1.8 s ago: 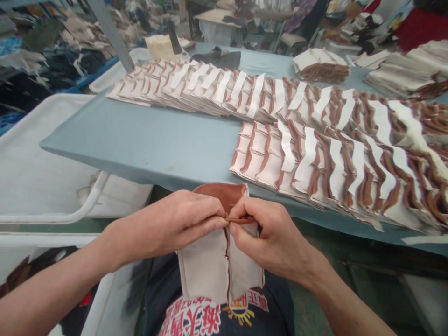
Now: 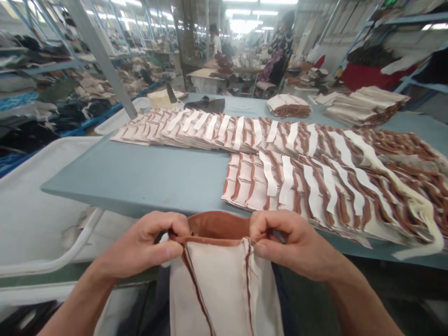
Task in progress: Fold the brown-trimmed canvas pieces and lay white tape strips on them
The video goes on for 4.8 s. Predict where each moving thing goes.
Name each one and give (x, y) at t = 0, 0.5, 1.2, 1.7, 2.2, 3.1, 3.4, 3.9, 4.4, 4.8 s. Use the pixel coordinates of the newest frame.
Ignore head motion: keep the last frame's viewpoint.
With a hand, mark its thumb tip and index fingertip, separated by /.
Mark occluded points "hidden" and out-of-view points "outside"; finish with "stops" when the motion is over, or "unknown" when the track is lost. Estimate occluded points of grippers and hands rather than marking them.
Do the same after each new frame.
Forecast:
brown-trimmed canvas piece: (221, 275) (238, 301) (238, 297) (224, 281) (223, 276) (226, 272) (223, 266) (221, 261) (215, 267) (220, 260)
left hand: (189, 246)/(179, 254) (232, 270)/(224, 267) (216, 248)/(216, 259) (214, 250)/(216, 263) (212, 240)/(212, 253) (209, 242)/(220, 238) (208, 245)/(219, 237) (221, 261)/(201, 269) (197, 255)/(169, 267) (203, 236)/(209, 234)
right hand: (245, 247)/(263, 254) (236, 259)/(247, 267) (231, 250)/(239, 259) (221, 250)/(230, 255) (228, 240)/(228, 249) (218, 236)/(226, 242) (226, 241)/(227, 249) (235, 263)/(230, 265) (236, 244)/(250, 241) (229, 236)/(238, 243)

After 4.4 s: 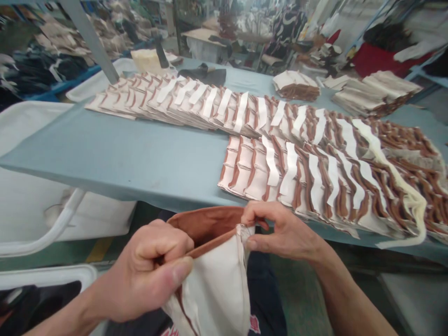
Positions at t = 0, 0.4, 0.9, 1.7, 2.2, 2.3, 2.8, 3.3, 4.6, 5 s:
brown-trimmed canvas piece: (211, 271) (217, 262) (223, 271) (229, 278) (231, 278) (232, 279) (221, 282) (206, 277) (207, 279) (213, 283)
left hand: (190, 257)/(154, 275) (198, 234)/(205, 228) (223, 236)/(225, 243) (232, 235)/(228, 256) (234, 239)/(231, 256) (235, 243)/(232, 257) (231, 256)/(223, 265) (208, 235)/(208, 250) (216, 248)/(203, 260) (228, 260)/(207, 269)
right hand: (237, 243)/(250, 236) (230, 236)/(240, 243) (232, 227)/(246, 236) (235, 248)/(250, 244) (242, 234)/(252, 239) (241, 236)/(253, 242) (230, 246)/(240, 254) (223, 237)/(230, 250) (226, 247)/(229, 261) (234, 254)/(231, 269)

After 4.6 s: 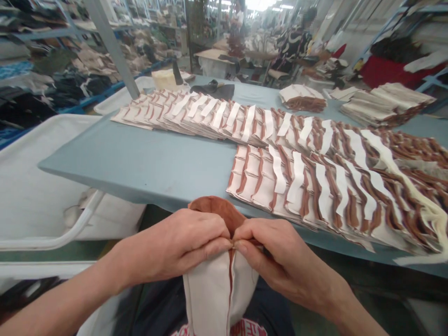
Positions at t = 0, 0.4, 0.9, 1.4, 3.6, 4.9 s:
brown-trimmed canvas piece: (220, 271) (226, 274) (219, 269) (222, 270) (217, 224) (230, 272)
white tape strip: (278, 169) (278, 169) (278, 169) (278, 169) (257, 170) (237, 244)
left hand: (229, 242)/(216, 254) (239, 254)/(220, 262) (221, 242)/(198, 256) (217, 229)/(202, 245) (220, 213)/(218, 204) (209, 230)/(218, 258)
right hand: (237, 243)/(240, 257) (245, 249)/(242, 263) (240, 232)/(252, 248) (236, 215)/(250, 228) (256, 161)/(260, 178) (245, 229)/(242, 240)

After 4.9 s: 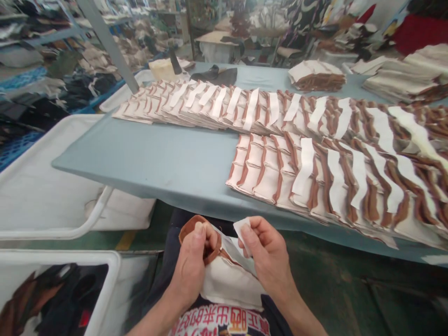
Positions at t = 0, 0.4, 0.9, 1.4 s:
brown-trimmed canvas piece: (224, 269) (219, 270) (212, 263) (212, 247)
white tape strip: (232, 239) (223, 243) (219, 245) (229, 249)
left hand: (201, 225)/(213, 253) (213, 256)/(206, 266) (207, 235)/(203, 257) (218, 228)/(218, 255)
right hand: (241, 224)/(239, 235) (226, 240)/(227, 251) (224, 242)/(226, 255) (230, 245)/(232, 256)

